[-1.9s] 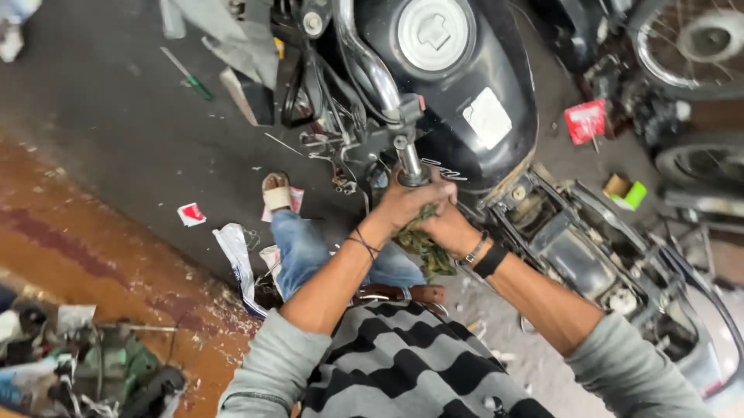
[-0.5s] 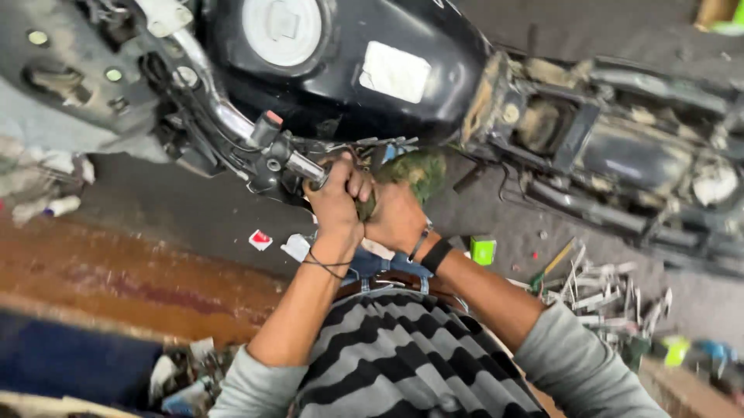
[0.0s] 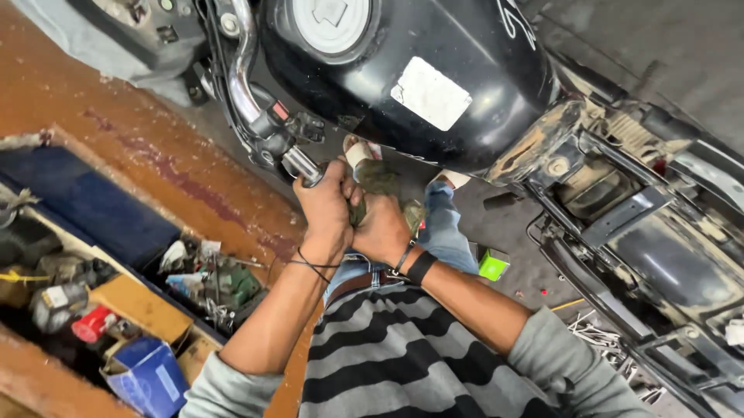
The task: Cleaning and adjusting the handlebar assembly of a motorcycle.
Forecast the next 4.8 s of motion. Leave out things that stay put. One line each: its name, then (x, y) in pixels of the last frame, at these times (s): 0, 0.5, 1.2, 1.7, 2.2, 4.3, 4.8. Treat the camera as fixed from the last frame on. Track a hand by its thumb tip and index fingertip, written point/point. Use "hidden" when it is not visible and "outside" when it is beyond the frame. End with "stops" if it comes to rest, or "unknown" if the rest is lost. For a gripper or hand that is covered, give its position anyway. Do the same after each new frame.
green camouflage rag: (374, 182) (363, 199) (390, 169) (409, 173) (411, 213) hidden hidden
chrome motorcycle handlebar: (244, 93) (234, 87) (229, 81) (242, 62) (243, 97) (250, 69) (202, 39)
left hand: (340, 160)/(341, 166) (342, 153)/(340, 168) (344, 143)/(351, 153) (343, 142)/(339, 149) (345, 181)/(347, 194) (360, 205)/(356, 203) (263, 258)/(279, 248)
right hand: (338, 223)/(356, 217) (344, 223)/(358, 216) (357, 221)/(364, 213) (358, 221)/(358, 206) (349, 248)/(354, 232) (178, 250)/(195, 234) (304, 232)/(325, 219)

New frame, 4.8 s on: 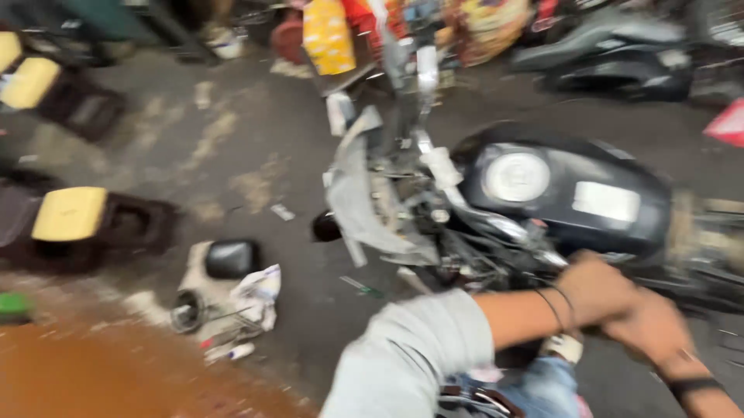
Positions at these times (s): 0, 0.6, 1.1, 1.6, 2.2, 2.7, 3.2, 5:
green camouflage rag: hidden hidden (600, 292) (605, 292) (610, 292) (641, 289) hidden hidden
chrome motorcycle handlebar: (488, 221) (483, 226) (480, 241) (478, 241) (480, 243) (485, 226) (474, 209) hidden
left hand: (620, 315)/(620, 309) (590, 306)/(584, 304) (581, 292)/(572, 287) (574, 279)/(565, 279) (575, 272)/(565, 277) (587, 289)/(583, 288) (594, 293)/(600, 278) unknown
right hand: (594, 321)/(598, 309) (588, 318)/(601, 310) (575, 323)/(594, 322) (568, 320)/(584, 311) (563, 322)/(585, 315) (572, 325)/(593, 317) (561, 309)/(556, 286) unknown

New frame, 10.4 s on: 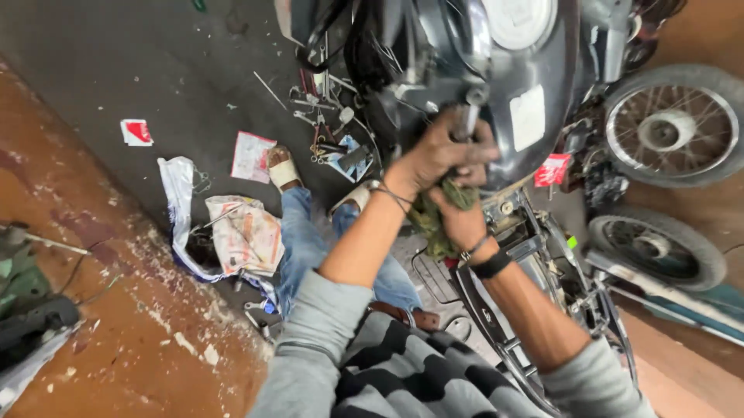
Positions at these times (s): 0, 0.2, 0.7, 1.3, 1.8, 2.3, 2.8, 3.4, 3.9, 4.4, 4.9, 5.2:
green camouflage rag: (439, 215) (447, 211) (405, 228) (425, 227) (440, 208) (421, 208) (419, 225) (403, 211) (425, 208) (463, 249) (467, 260) (450, 222)
chrome motorcycle handlebar: (479, 41) (491, 40) (491, 46) (470, 44) (474, 51) (433, 35) (413, 44) (373, 45) (431, 50) (424, 9) outside (408, 5)
black rubber handlebar grip: (460, 139) (471, 146) (467, 157) (439, 177) (452, 180) hidden hidden (381, 175) (427, 198) hidden hidden hidden
left hand: (492, 154)/(478, 152) (498, 162)/(487, 161) (504, 165)/(480, 156) (474, 161)/(467, 160) (467, 168)/(473, 189) (456, 131)/(448, 155) (450, 143)/(451, 160) (469, 188)/(450, 166) (445, 179)/(446, 169) (446, 178)/(440, 172) (442, 196)/(427, 189) (433, 191)/(429, 189)
right hand: (430, 190)/(438, 172) (441, 193)/(462, 176) (470, 189)/(446, 158) (417, 208)/(415, 197) (424, 199)/(457, 197) (403, 201)/(428, 187) (397, 233)/(403, 189) (391, 228)/(386, 180) (409, 228)/(414, 188) (439, 202)/(456, 202) (432, 197)/(438, 206) (404, 210)/(434, 198)

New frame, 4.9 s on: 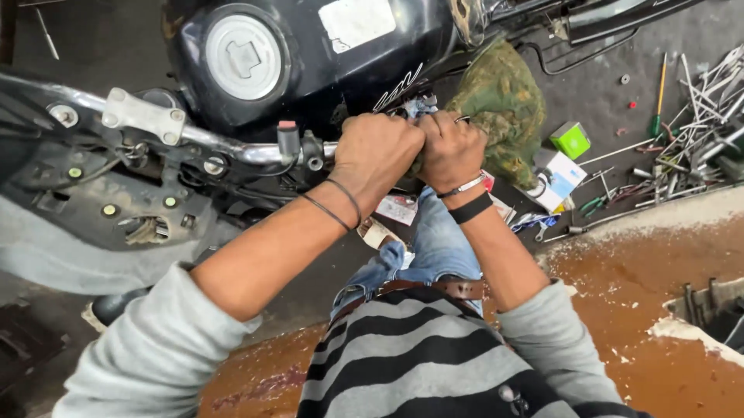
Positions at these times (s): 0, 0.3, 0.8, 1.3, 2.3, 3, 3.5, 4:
green camouflage rag: (498, 104) (451, 111) (446, 180) (447, 153) (416, 139) (484, 133) (429, 134) (486, 93)
chrome motorcycle handlebar: (238, 151) (244, 153) (239, 167) (226, 123) (207, 119) (221, 143) (231, 123) (246, 149)
left hand: (408, 135)/(398, 149) (401, 143)/(400, 145) (407, 201)/(386, 201) (400, 185)/(385, 149) (383, 107)/(374, 116) (395, 187)/(375, 153) (388, 128)/(387, 136) (382, 129)/(377, 137)
right hand: (416, 131)/(424, 130) (424, 158)/(418, 127) (420, 198)/(405, 189) (411, 180)/(398, 171) (437, 113)/(423, 99) (419, 176)/(405, 172) (415, 152)/(429, 125) (415, 156)/(422, 140)

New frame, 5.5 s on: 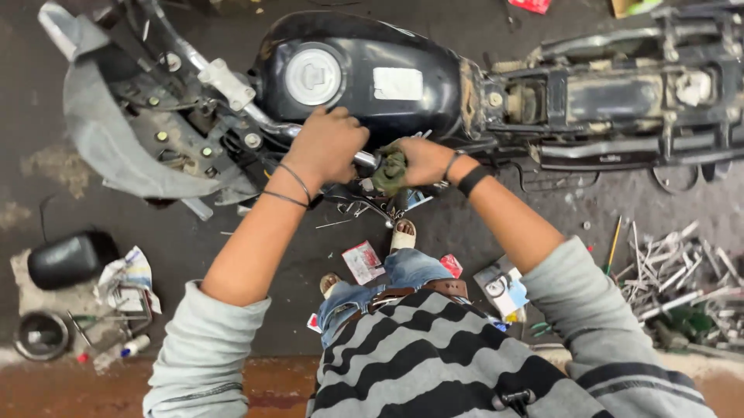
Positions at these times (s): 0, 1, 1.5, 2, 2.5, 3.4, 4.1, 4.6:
green camouflage rag: (391, 172) (380, 179) (392, 159) (382, 164) (385, 163) (400, 175) (379, 155) (370, 160)
chrome motorcycle handlebar: (277, 129) (297, 119) (309, 118) (289, 118) (289, 112) (288, 115) (267, 106) (270, 129)
left hand: (346, 172)/(355, 144) (367, 133)/(362, 140) (364, 129)/(363, 135) (355, 129)/(359, 127) (353, 121)/(358, 121) (371, 158)/(380, 137) (340, 136)/(343, 126) (330, 158)/(329, 147)
right hand: (387, 191)/(386, 164) (366, 172)/(373, 147) (372, 157)/(388, 143) (390, 146)/(395, 137) (395, 158)/(397, 139) (402, 176)/(406, 129) (371, 168)/(363, 159) (359, 159)/(353, 145)

